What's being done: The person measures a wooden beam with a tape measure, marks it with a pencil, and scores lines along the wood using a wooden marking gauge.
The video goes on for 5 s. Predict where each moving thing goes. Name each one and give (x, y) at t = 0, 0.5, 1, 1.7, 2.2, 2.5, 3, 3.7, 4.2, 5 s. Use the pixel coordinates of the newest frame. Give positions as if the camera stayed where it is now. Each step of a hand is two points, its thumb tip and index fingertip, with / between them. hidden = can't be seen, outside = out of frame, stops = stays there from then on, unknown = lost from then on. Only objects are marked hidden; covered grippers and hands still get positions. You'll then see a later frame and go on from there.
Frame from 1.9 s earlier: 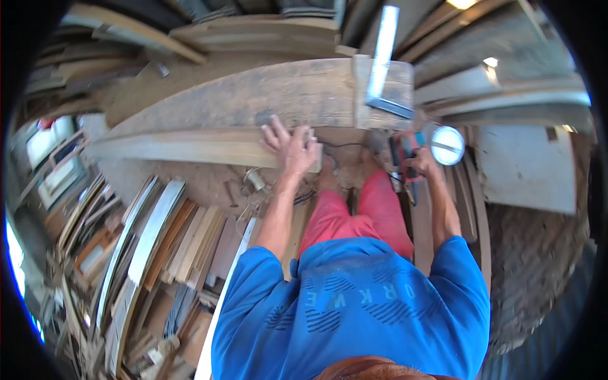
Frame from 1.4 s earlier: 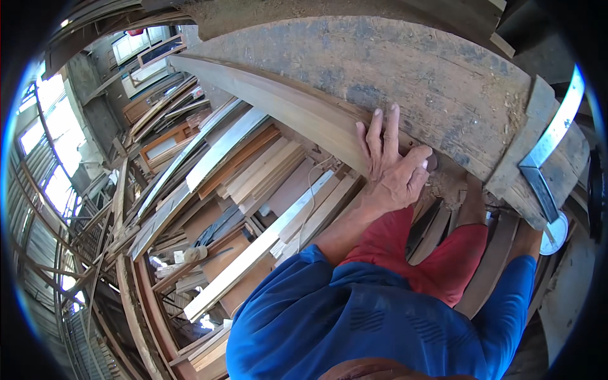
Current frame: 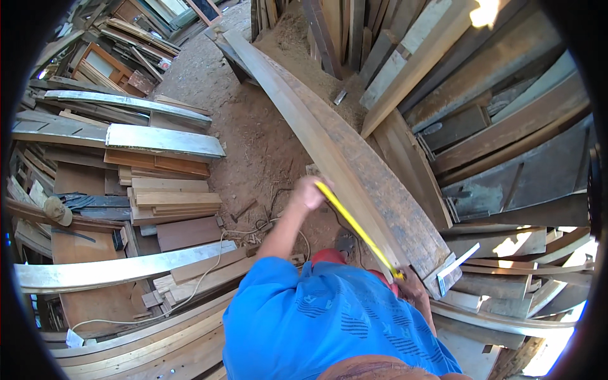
yellow tape measure: (398, 275) (364, 227) (388, 283) (369, 236) (374, 261) (355, 221) (339, 186) (405, 281) stops
left hand: (318, 180)/(323, 180) (359, 211)/(361, 212) (304, 140)/(307, 144) (320, 158)/(322, 159) (303, 134)/(304, 134) (312, 146)/(314, 148) (319, 156)/(321, 157) (347, 186)/(347, 186) stops
right hand: (394, 281)/(396, 272) (363, 231)/(367, 227) (386, 287)/(386, 282) (365, 238)/(368, 232) (369, 265)/(373, 257) (349, 221)/(352, 217) (333, 185)/(338, 186) (399, 282)/(407, 272) (404, 284)/(413, 274) (403, 284)/(413, 274)

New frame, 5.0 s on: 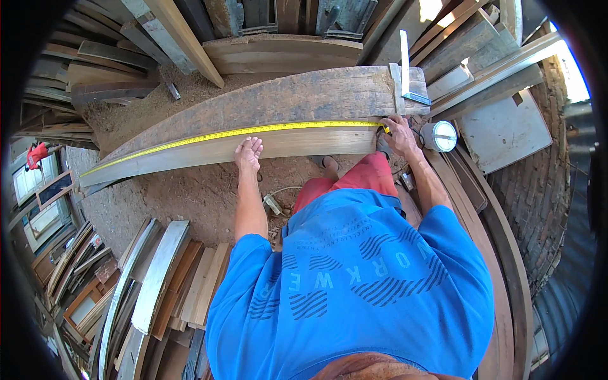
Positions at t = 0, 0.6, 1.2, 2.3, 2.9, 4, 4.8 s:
long pale wooden beam: (220, 149) (220, 149) (220, 149) (220, 149) (220, 149) (204, 150) (202, 162)
yellow tape measure: (387, 129) (387, 129) (386, 128) (346, 157) (327, 156) (358, 86) (360, 91)
left hand: (248, 138)/(248, 138) (249, 138)/(250, 138) (249, 140)/(248, 139) (212, 141)/(219, 140) (281, 141)/(286, 140) (287, 147)/(290, 152) (266, 163)/(282, 153)
right hand: (387, 137)/(384, 120) (387, 136)/(384, 120) (386, 136)/(383, 120) (354, 160)/(346, 152) (332, 158)/(330, 150) (355, 91)/(364, 72) (349, 153)/(349, 138)

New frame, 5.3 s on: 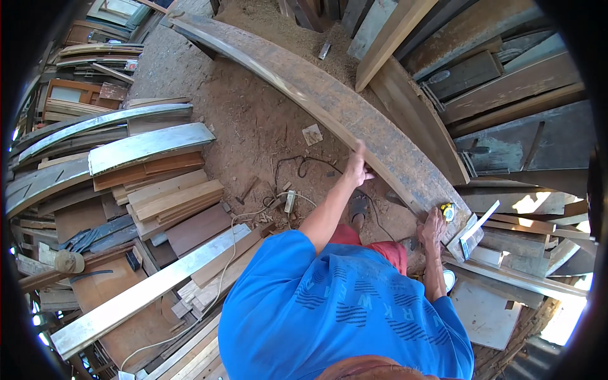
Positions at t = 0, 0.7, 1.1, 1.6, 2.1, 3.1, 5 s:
long pale wooden beam: (309, 103) (297, 91) (300, 87) (309, 89) (350, 118) (348, 110) (335, 102)
left hand: (361, 142)/(366, 150) (368, 139)/(358, 141) (358, 143)/(347, 137) (315, 258)/(313, 260) (350, 267)/(351, 266) (340, 269)/(341, 270) (345, 243)/(345, 242)
right hand: (426, 221)/(433, 211) (417, 208)/(424, 202) (408, 190)/(417, 178) (427, 206)/(436, 191) (425, 198)/(436, 184) (414, 197)/(429, 174) (407, 185)/(422, 174)

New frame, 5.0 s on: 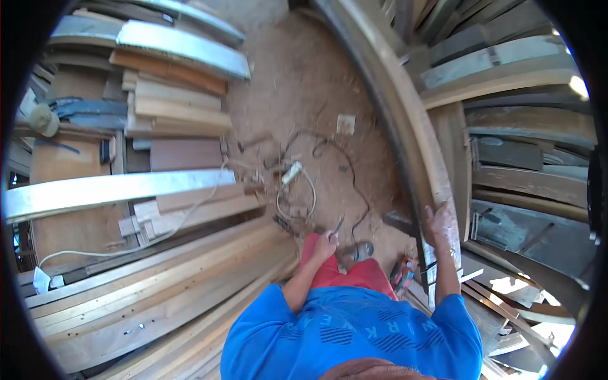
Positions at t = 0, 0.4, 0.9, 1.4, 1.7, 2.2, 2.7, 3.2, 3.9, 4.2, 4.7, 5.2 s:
long pale wooden beam: (404, 100) (384, 62) (383, 51) (371, 32) (344, 3) (344, 3) (343, 12) (342, 12) (345, 12) (346, 11) (365, 28) (389, 87)
dark pencil: (336, 229) (356, 171) (292, 107) (310, 78) (291, 39) outside (380, 20) (349, 17) (334, 22) (341, 43) (346, 93) (431, 247)
left hand: (335, 236)/(334, 236) (351, 177)/(352, 176) (289, 112)/(292, 113) (300, 84)/(301, 83) (287, 45)/(289, 44) outside (330, 6)/(345, 3) (330, 8)/(341, 6) (332, 8)/(343, 5) (332, 6)/(346, 5) (352, 28)/(373, 28) (371, 76)/(390, 80)
right hand: (428, 211)/(444, 208) (417, 158)/(431, 155) (416, 158)/(432, 157) (386, 71)/(402, 68) (328, 21)/(335, 18) outside (380, 15)/(381, 19) (351, 13)/(355, 16) (336, 17)/(334, 21) (340, 41)/(340, 42) (344, 88)/(345, 94) (431, 229)/(429, 249)

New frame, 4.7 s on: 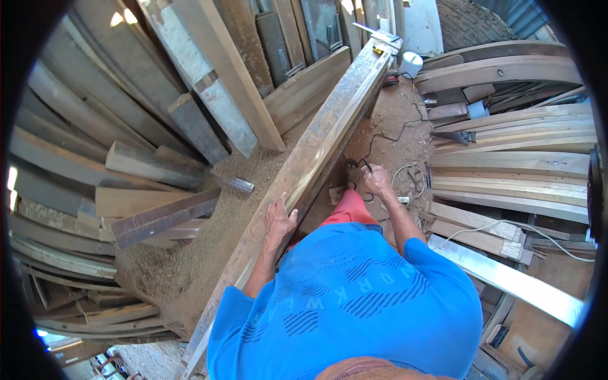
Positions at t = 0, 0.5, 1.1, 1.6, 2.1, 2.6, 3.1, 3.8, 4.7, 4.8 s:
long pale wooden beam: (295, 195) (335, 143) (338, 144) (335, 131) (321, 155) (321, 155) (321, 155) (321, 155) (325, 146) (324, 144)
yellow tape measure: (378, 50) (378, 50) (377, 56) (396, 68) (335, 163) (350, 168) (359, 177) (358, 181) (337, 149) (337, 142)
dark pencil: (368, 167) (399, 59) (400, 72) (401, 84) hidden hidden hidden hidden hidden (335, 154)
left hand: (294, 211)/(282, 192) (332, 164)/(321, 150) (334, 168)/(322, 157) (334, 152)/(322, 141) (325, 168)/(328, 170) (317, 155)/(317, 156) (324, 155)/(322, 155) (322, 157)/(321, 156) (276, 246)/(268, 232) (280, 237)/(271, 221)
right hand: (367, 170)/(366, 170) (392, 65)/(399, 60) (376, 62)/(380, 57) (401, 63)/(390, 68) (330, 164)/(338, 148) (343, 172)/(346, 158) (354, 181)/(357, 165) (351, 185)/(355, 167) (331, 151)/(331, 154) (332, 142)/(332, 144)

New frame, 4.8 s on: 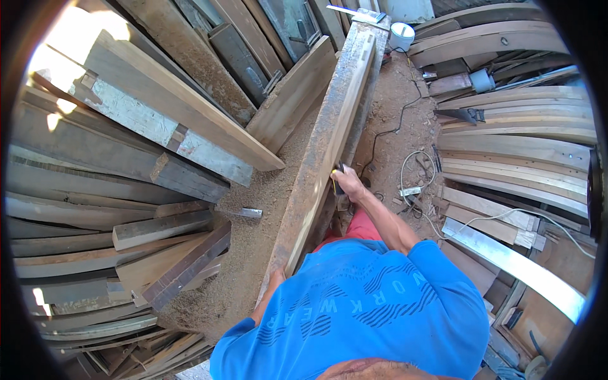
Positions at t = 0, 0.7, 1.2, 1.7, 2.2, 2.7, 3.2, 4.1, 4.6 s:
long pale wooden beam: (323, 180) (332, 176) (339, 178) (338, 177) (333, 183) (339, 161) (341, 114) stops
yellow tape measure: (337, 175) (355, 177) (362, 187) (355, 195) (364, 193) (384, 210) (414, 185) (432, 160) (424, 151)
dark pencil: (337, 187) (358, 175) (365, 184) (359, 187) (373, 198) (390, 223) (416, 188) (441, 151) (433, 137)
left hand: (297, 277)/(286, 261) (327, 251)/(309, 216) (335, 248)/(325, 217) (332, 252)/(323, 222) (331, 245)/(324, 216) (343, 208)/(330, 174) (351, 162)/(340, 130) (342, 166)/(336, 133) (339, 169)/(336, 133)
right hand: (332, 175)/(332, 175) (349, 178)/(348, 177) (355, 187)/(356, 185) (348, 190)/(349, 190) (361, 183)/(362, 186) (395, 194)/(385, 198) (414, 175)/(418, 184) (435, 156)/(440, 153) (411, 192)/(411, 194)

